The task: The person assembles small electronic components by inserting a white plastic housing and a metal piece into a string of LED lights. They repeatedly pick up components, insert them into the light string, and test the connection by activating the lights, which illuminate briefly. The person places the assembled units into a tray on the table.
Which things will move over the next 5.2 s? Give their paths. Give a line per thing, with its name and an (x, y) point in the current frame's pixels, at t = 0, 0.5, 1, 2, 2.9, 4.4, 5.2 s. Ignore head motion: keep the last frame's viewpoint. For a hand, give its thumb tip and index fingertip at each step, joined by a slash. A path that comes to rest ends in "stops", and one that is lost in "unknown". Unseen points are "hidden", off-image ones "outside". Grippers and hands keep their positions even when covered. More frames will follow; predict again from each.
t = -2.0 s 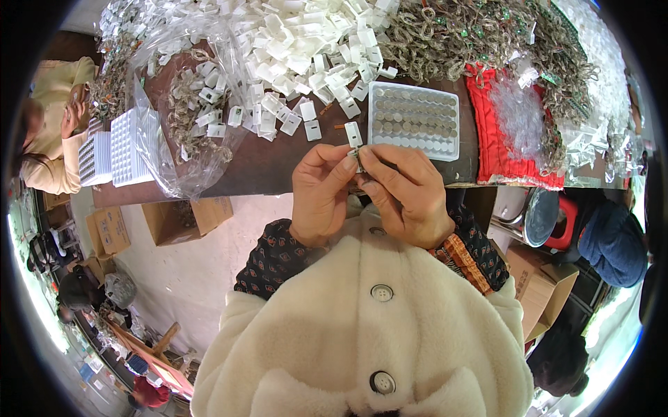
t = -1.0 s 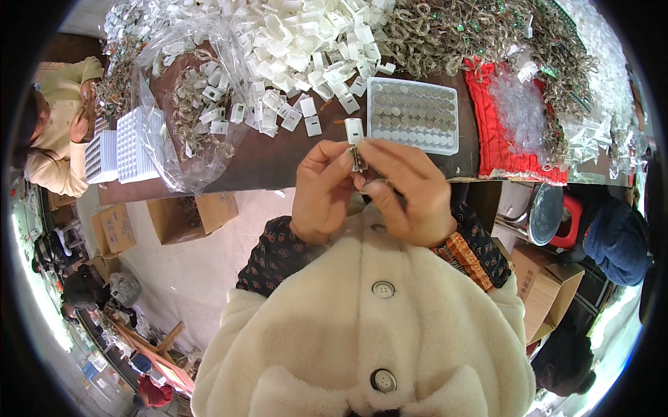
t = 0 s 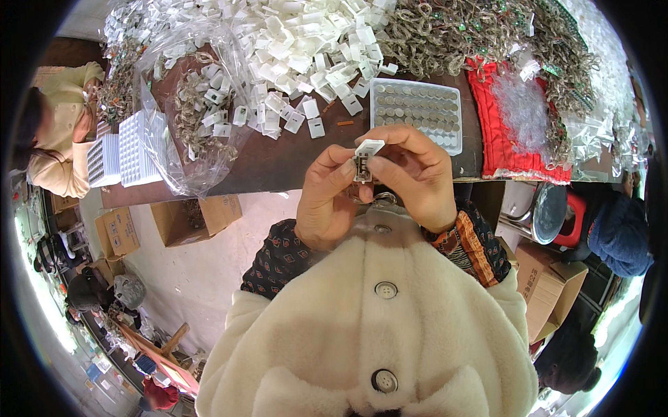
white hinged plastic battery housing: (365, 157) (363, 142) (408, 122) (477, 108) (480, 108) (343, 154) (253, 237)
coiled LED string with circuit board: (380, 195) (376, 193) (406, 159) (467, 142) (469, 147) hidden (321, 169)
left hand: (345, 165)/(351, 155) (346, 161)/(350, 150) (397, 140)/(397, 129) (480, 119)/(473, 116) (482, 118)/(475, 119) (346, 193)/(338, 175) (282, 245)/(257, 237)
right hand: (372, 164)/(365, 140) (376, 168)/(377, 150) (417, 133)/(411, 139) (485, 113)/(470, 114) (486, 115)/(475, 117) (349, 167)/(350, 164) (327, 179)/(307, 156)

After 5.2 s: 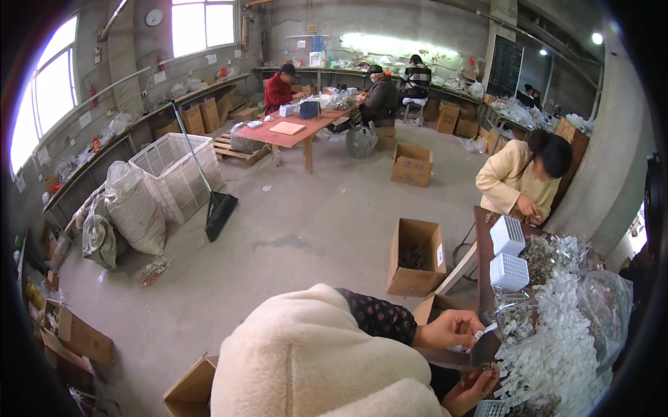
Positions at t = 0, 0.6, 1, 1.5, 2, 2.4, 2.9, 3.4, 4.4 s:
white hinged plastic battery housing: (484, 332) (488, 344) (478, 363) (484, 395) (486, 390) (485, 385) (491, 390) (505, 391) (507, 339)
coiled LED string with circuit board: (486, 368) (484, 375) outside hidden hidden hidden hidden hidden hidden
left hand: (472, 343)/(482, 333) (477, 353)/(487, 343) (465, 364)/(475, 358) (479, 392)/(486, 391) (481, 385)/(486, 385) (482, 379)/(485, 380) (489, 385)/(490, 388) (501, 387)/(504, 391) (493, 348)/(502, 340)
right hand: (484, 370)/(492, 363) (481, 378)/(483, 369) outside unknown

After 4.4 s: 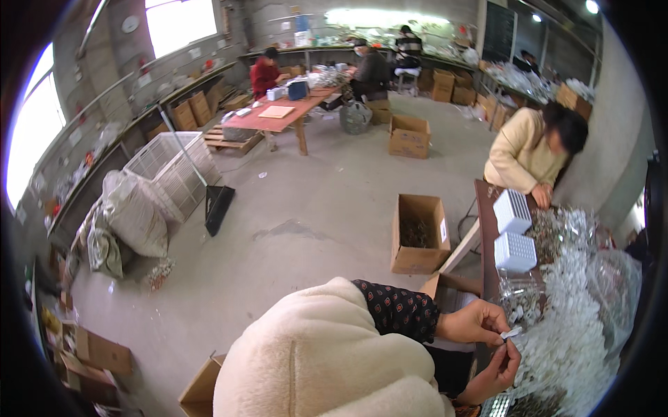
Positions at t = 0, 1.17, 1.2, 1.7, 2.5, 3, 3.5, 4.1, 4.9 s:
white hinged plastic battery housing: (510, 334) (500, 349) (500, 351) (489, 400) (492, 392) (490, 392) (491, 387) stops
left hand: (496, 344)/(505, 336) (490, 354)/(495, 348) (488, 356)/(494, 351) (478, 399)/(490, 396) (480, 393)/(490, 389) (476, 393)/(489, 387) (478, 389)/(491, 381) (475, 392)/(488, 384) (483, 383)/(486, 381)
right hand: (506, 349)/(508, 341) (495, 360)/(497, 351) (493, 364)/(495, 355) (471, 409)/(485, 406) (472, 399)/(487, 399) (472, 400)/(483, 403) (472, 398)/(481, 403) stops

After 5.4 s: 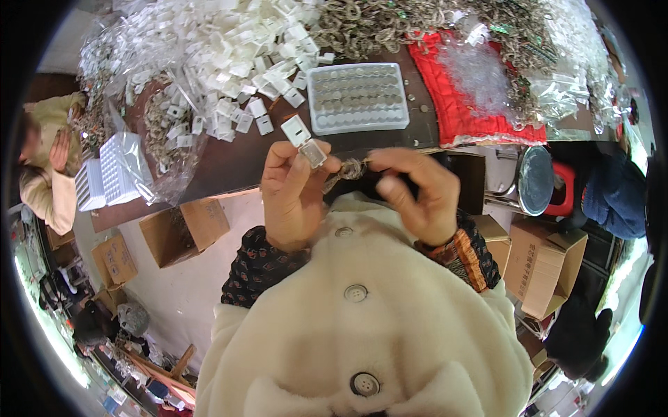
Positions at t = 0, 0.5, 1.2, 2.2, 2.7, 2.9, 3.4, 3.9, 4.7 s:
white hinged plastic battery housing: (304, 143) (336, 146) (346, 140) (342, 139) (333, 135) (336, 134) (352, 137) (337, 137) (334, 156)
coiled LED string with circuit board: (349, 170) (362, 188) (370, 179) (357, 189) (355, 178) (358, 179) (369, 184) (345, 191) (339, 188)
silver button cell battery: (424, 108) (418, 107) (404, 99) (344, 149) (337, 146) (340, 146) hidden hidden hidden
silver button cell battery: (411, 98) (411, 98) (411, 98) (411, 98) (411, 98) (409, 99) (360, 140) (338, 149) hidden
left hand: (301, 161)/(302, 150) (323, 160)/(326, 150) (332, 157)/(335, 142) (330, 154)/(336, 145) (319, 149)/(327, 140) (321, 149)/(329, 140) (336, 150)/(341, 141) (324, 151)/(332, 146) (318, 152)/(334, 146)
right hand: (385, 175)/(383, 154) (423, 109)/(424, 99) (413, 111)/(409, 96) (362, 162)/(346, 126) (412, 112)/(409, 93) (416, 104)/(416, 93) (376, 139)/(373, 126) (352, 164)/(347, 144) (349, 166)/(340, 154)

